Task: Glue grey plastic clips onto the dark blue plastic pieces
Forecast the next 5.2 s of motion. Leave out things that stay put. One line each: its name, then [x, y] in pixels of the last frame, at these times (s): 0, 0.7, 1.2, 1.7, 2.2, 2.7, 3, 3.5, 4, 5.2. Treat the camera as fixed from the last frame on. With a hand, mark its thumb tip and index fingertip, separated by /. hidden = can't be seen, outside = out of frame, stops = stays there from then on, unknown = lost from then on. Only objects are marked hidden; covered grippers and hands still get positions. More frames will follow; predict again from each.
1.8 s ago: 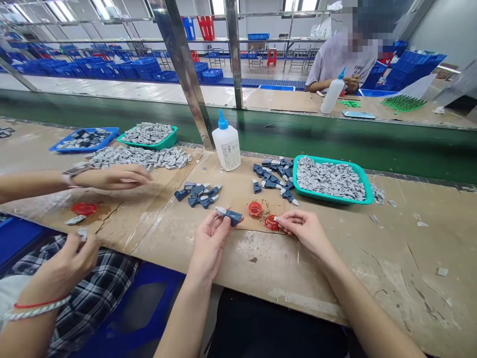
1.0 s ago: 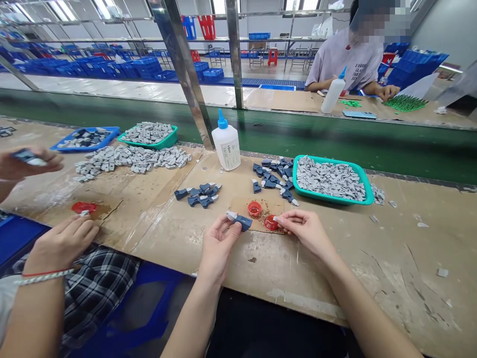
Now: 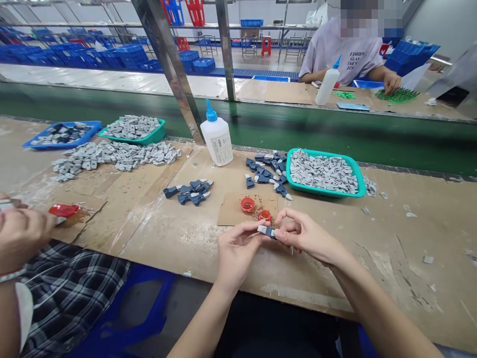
dark blue plastic piece: [268, 232] [263, 221] [233, 218] hidden hidden hidden hidden hidden hidden hidden
small grey plastic clip: [274, 234] [267, 221] [238, 222] hidden hidden hidden hidden hidden hidden hidden
dark blue plastic piece: hidden hidden hidden hidden hidden [226, 175] [220, 201] [215, 220] [216, 214] [262, 233]
small grey plastic clip: hidden hidden hidden hidden hidden [329, 213] [299, 228] [269, 216] [267, 214] [268, 234]
left hand: [269, 234]/[267, 225] [261, 223]/[261, 208] [233, 216]/[220, 198] [201, 178]/[198, 166] [247, 180]/[244, 173] [229, 176]/[230, 167] [223, 203]/[219, 197] [217, 213]/[217, 205] [220, 214]/[213, 208] [268, 236]/[263, 220]
right hand: [269, 233]/[278, 228] [306, 184]/[301, 191] [323, 180]/[326, 181] [320, 178]/[320, 180] [327, 169]/[324, 170] [330, 215]/[325, 213] [299, 227]/[304, 231] [269, 216]/[273, 218] [266, 214]/[271, 218] [262, 232]/[269, 230]

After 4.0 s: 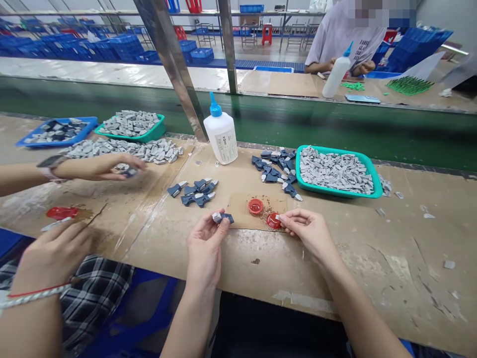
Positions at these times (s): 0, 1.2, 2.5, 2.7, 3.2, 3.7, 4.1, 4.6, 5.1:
dark blue plastic piece: [225, 218] [276, 238] hidden hidden hidden hidden hidden hidden hidden
small grey plastic clip: [278, 217] [283, 240] hidden hidden hidden hidden hidden hidden hidden
dark blue plastic piece: hidden hidden hidden hidden [261, 170] [236, 210] [250, 225] [273, 232] [276, 230]
small grey plastic clip: hidden hidden hidden hidden [293, 214] [278, 217] [284, 217] [284, 233] hidden
left hand: [229, 218]/[221, 211] [283, 242]/[277, 225] [258, 169]/[259, 167] [271, 178]/[274, 175] [261, 175]/[264, 169] [246, 219]/[234, 201] [254, 228]/[246, 215] [279, 239]/[270, 225] [282, 238]/[275, 216]
right hand: [279, 217]/[282, 220] [277, 239]/[283, 235] [323, 170]/[322, 170] [329, 168]/[327, 170] [294, 214]/[292, 215] [279, 218]/[281, 220] [285, 219]/[286, 220] [286, 235]/[287, 235] [278, 235]/[284, 233]

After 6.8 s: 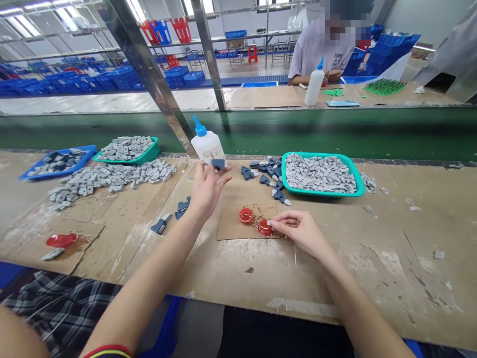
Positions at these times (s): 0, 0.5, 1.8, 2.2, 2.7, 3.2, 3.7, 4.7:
dark blue plastic piece: [216, 163] [202, 218] [248, 239] [252, 241] [257, 241] [264, 238] [238, 234] hidden
small grey plastic clip: [270, 223] [266, 226] [266, 222] [272, 224] [265, 241] [271, 240] [243, 238] hidden
left hand: [216, 166]/[224, 162] [204, 215]/[204, 210] [253, 245]/[242, 235] [258, 244]/[247, 235] [265, 247]/[253, 236] [271, 244]/[261, 228] [238, 235]/[237, 221] [267, 188]/[280, 194]
right hand: [270, 223]/[272, 224] [266, 225]/[271, 227] [266, 222]/[272, 223] [271, 224]/[276, 225] [264, 241]/[270, 241] [274, 229]/[281, 231] [324, 186]/[329, 182] [310, 177]/[312, 179]

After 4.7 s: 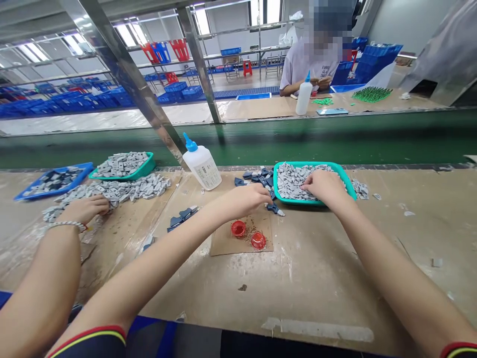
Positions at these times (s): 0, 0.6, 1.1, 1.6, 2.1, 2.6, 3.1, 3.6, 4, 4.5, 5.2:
dark blue plastic piece: [274, 209] [272, 211] [228, 221] [214, 256] [227, 257] [249, 261] [255, 255] [148, 222] hidden hidden hidden
small grey plastic clip: hidden hidden [272, 240] [262, 240] [263, 241] [257, 261] [258, 254] hidden hidden hidden hidden
dark blue plastic piece: hidden hidden hidden hidden hidden hidden hidden hidden hidden [242, 187] [222, 206]
left hand: [259, 201]/[272, 207] [267, 209]/[274, 210] [225, 224]/[235, 211] [211, 258]/[214, 240] [229, 261]/[225, 248] [254, 266]/[248, 250] [266, 268]/[255, 238] [162, 225]/[152, 212] [190, 196]/[193, 184] [240, 191]/[244, 187] [226, 214]/[220, 209]
right hand: [303, 187]/[305, 188] [300, 201]/[298, 202] [271, 240]/[270, 240] [259, 240]/[265, 243] [262, 242]/[267, 244] [255, 264]/[264, 263] [253, 261]/[265, 268] [308, 183]/[299, 184] [301, 181]/[302, 182] [304, 181]/[300, 184] [302, 185]/[294, 188]

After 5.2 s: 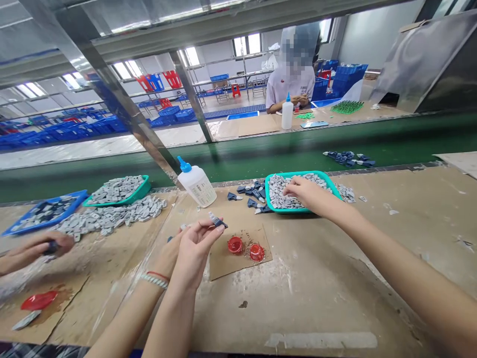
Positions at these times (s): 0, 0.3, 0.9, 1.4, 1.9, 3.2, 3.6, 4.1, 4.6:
dark blue plastic piece: [218, 222] [214, 248] [216, 261] [221, 260] [252, 265] [259, 267] [251, 261] [191, 254] [165, 249]
small grey plastic clip: hidden [282, 241] [259, 250] [258, 251] [249, 265] [259, 271] [248, 266] [191, 250] hidden
bunch of dark blue plastic pieces: [349, 159] [349, 159] [349, 159] [349, 159] [349, 159] [349, 159] [349, 159] [349, 159] [248, 162]
left hand: [222, 229]/[216, 225] [218, 255]/[209, 247] [209, 262]/[211, 253] [213, 265]/[211, 255] [247, 271]/[239, 262] [256, 274]/[249, 264] [239, 264]/[239, 250] [186, 246]/[178, 239] [182, 224]/[165, 207]
right hand: [292, 194]/[285, 198] [283, 237]/[282, 239] [257, 248]/[263, 252] [256, 249]/[263, 253] [247, 265]/[256, 266] [253, 270]/[265, 275] [281, 189]/[281, 207] [268, 155]/[281, 150] [241, 172]/[248, 163]

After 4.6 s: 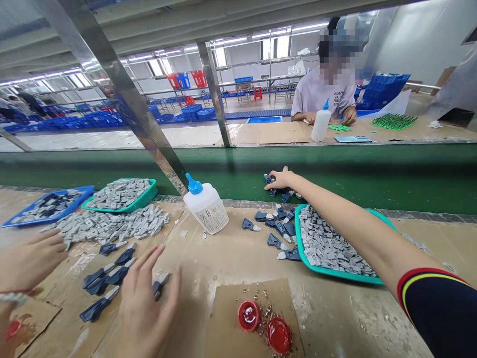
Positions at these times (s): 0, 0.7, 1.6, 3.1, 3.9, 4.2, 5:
bunch of dark blue plastic pieces: [282, 187] [268, 217] [264, 233] stops
dark blue plastic piece: hidden hidden [259, 201] [268, 220] outside outside outside
white glue bottle with blue nozzle: [206, 208] [177, 204] [179, 208] stops
left hand: [183, 267]/[164, 239] [183, 208]/[125, 191] [269, 206]/[267, 205] [275, 235]/[274, 210] outside outside outside
right hand: [263, 190]/[272, 177] [251, 214]/[247, 205] [317, 207]/[315, 205] outside outside stops

